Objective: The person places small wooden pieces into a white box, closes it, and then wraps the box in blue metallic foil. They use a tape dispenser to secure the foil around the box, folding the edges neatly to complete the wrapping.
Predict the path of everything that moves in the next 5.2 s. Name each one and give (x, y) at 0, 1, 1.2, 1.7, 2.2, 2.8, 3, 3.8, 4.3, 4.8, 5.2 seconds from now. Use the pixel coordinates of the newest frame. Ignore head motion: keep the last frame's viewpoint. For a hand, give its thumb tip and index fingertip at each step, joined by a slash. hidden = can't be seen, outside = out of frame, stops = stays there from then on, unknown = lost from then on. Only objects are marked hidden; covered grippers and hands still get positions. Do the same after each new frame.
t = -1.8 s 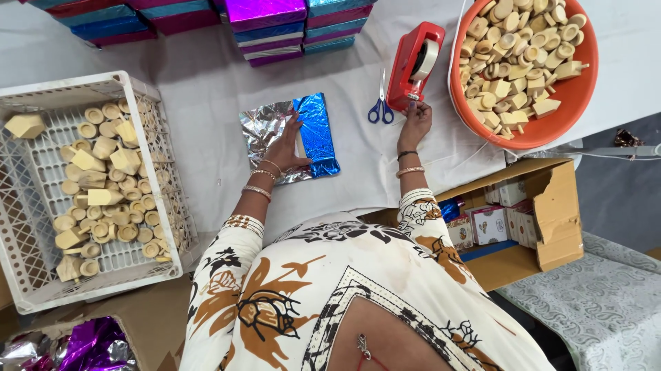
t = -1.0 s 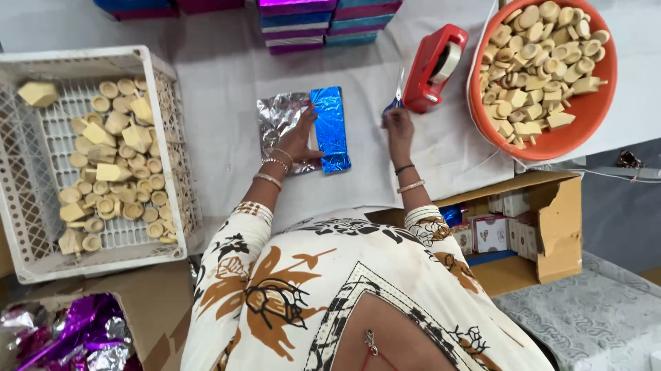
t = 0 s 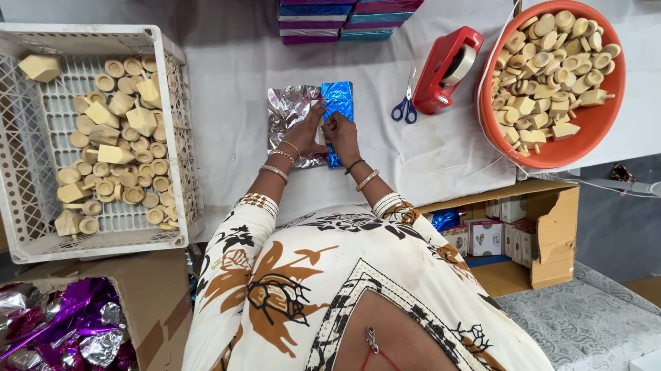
left hand: (326, 152)/(325, 107) (319, 129)/(322, 119) (322, 128)/(325, 120) (328, 102)/(325, 95) (321, 114)/(321, 95) (326, 114)/(322, 106) (320, 121)/(319, 105) (325, 128)/(309, 105) (323, 132)/(307, 109) (315, 127)/(302, 112) (281, 129)/(259, 118)
right hand: (323, 126)/(328, 123) (331, 136)/(331, 115) (331, 137)/(331, 112) (332, 136)/(336, 111) (331, 134)/(336, 112) (331, 134)/(336, 110) (330, 135)/(335, 111) (328, 131)/(334, 113) (329, 126)/(338, 113) (329, 131)/(332, 109) (326, 138)/(327, 107)

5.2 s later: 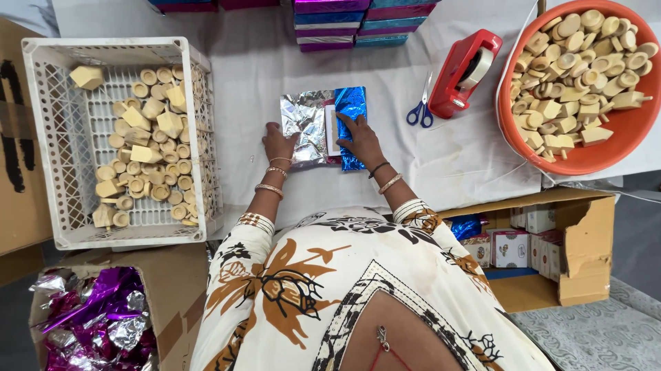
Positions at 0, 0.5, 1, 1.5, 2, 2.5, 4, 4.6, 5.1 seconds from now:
blue metallic foil wrapper: (333, 128) (337, 128) (346, 126) (346, 127) (344, 127) (343, 126) stops
left hand: (297, 134)/(276, 123) (313, 126)/(309, 120) (345, 128)/(343, 115) (348, 133)/(347, 111) (347, 139)/(344, 111) (350, 141)/(343, 108) (332, 171)/(332, 156) (340, 174)/(345, 171) (348, 195)/(360, 176)
right hand: (339, 142)/(339, 112) (339, 143)/(341, 112) (345, 140)/(348, 112) (351, 141)/(352, 104) (358, 118)/(355, 108) (346, 135)/(349, 115) (347, 136)/(344, 113) (349, 138)/(345, 114) (352, 144)/(343, 115)

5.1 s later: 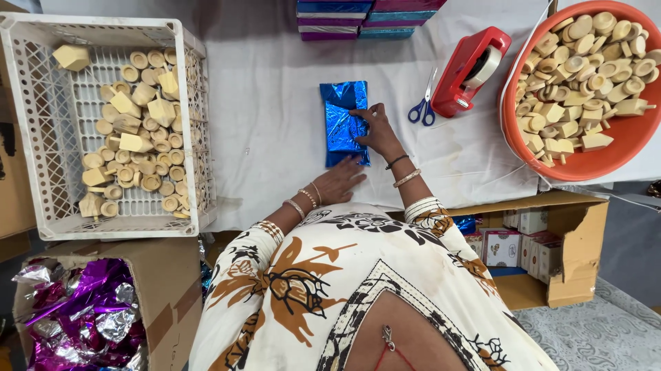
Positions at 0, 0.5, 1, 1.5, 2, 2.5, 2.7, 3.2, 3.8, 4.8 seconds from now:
piece of clear tape: hidden hidden hidden hidden hidden hidden hidden (472, 99) (464, 109) (416, 140)
left hand: (351, 192)/(365, 174) (327, 92)/(332, 82) (325, 77)/(325, 76) (353, 141)/(354, 115) (356, 146)/(359, 113) (356, 151)/(358, 115) (357, 151)/(359, 115) (357, 151)/(358, 111) stops
right hand: (358, 141)/(351, 111) (361, 141)/(355, 110) (361, 142)/(356, 110) (359, 141)/(357, 109) (362, 135)/(366, 118) (460, 122)/(466, 118) (480, 119)/(486, 113) (474, 96)/(471, 101) (467, 108)/(472, 110) (416, 135)/(418, 136)

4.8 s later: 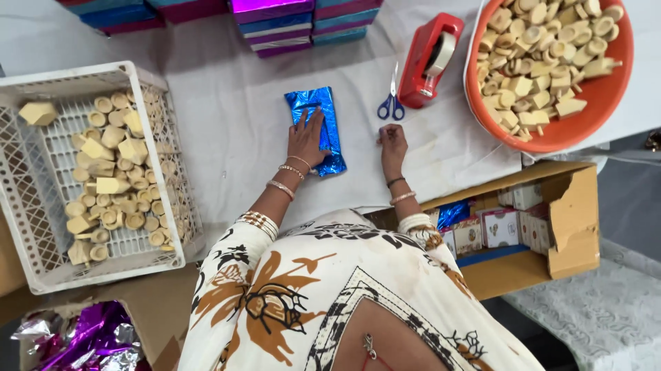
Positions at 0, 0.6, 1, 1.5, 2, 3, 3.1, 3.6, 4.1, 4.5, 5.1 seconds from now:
piece of clear tape: (386, 131) (326, 129) (326, 129) (336, 128) (324, 128) (324, 128) (324, 128) (324, 140) (325, 127) hidden hidden
right hand: (385, 126)/(387, 126) (324, 129)/(328, 128) (327, 127)/(331, 128) (335, 131)/(336, 124) (326, 128)/(326, 126) (326, 129)/(328, 123) (326, 128)/(327, 123) (327, 140)/(327, 137) (325, 127)/(326, 125) (328, 128)/(340, 114) (327, 129)/(338, 118)

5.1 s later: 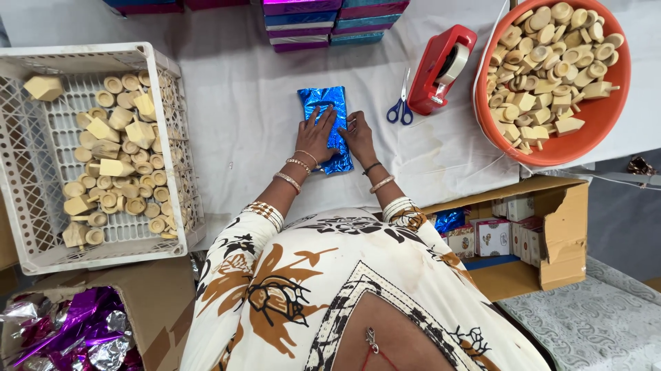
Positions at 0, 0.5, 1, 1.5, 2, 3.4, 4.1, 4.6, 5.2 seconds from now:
blue metallic foil wrapper: (325, 130) (326, 132) (326, 131) (325, 132) (325, 132) (325, 132) (325, 128) (322, 111) (328, 115)
piece of clear tape: hidden hidden (441, 94) (442, 100) (432, 110) (334, 118) hidden hidden hidden
left hand: (336, 155)/(335, 111) (337, 156)/(328, 110) (338, 157)/(331, 108) (338, 157)/(331, 108) (336, 157)/(329, 109) (336, 156)/(329, 108) (326, 128)/(296, 104) (321, 105)/(303, 84) (323, 106)/(313, 94)
right hand: (338, 129)/(350, 119) (447, 108)/(453, 104) (442, 93)/(445, 97) (442, 98)/(445, 99) (434, 108)/(436, 110) (336, 114)/(352, 98) (331, 117)/(344, 101) (333, 112)/(348, 75) (338, 107)/(343, 93)

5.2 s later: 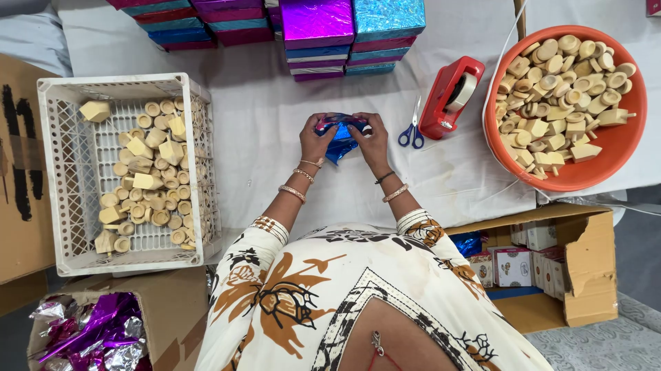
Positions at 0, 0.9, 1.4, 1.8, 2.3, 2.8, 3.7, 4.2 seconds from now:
right hand: (349, 126)/(354, 114) (351, 127)/(371, 115) (351, 128)/(361, 118) (350, 126)/(357, 114) (358, 115)/(362, 112) (351, 130)/(361, 121) (344, 134)/(346, 125) (342, 143)/(338, 130)

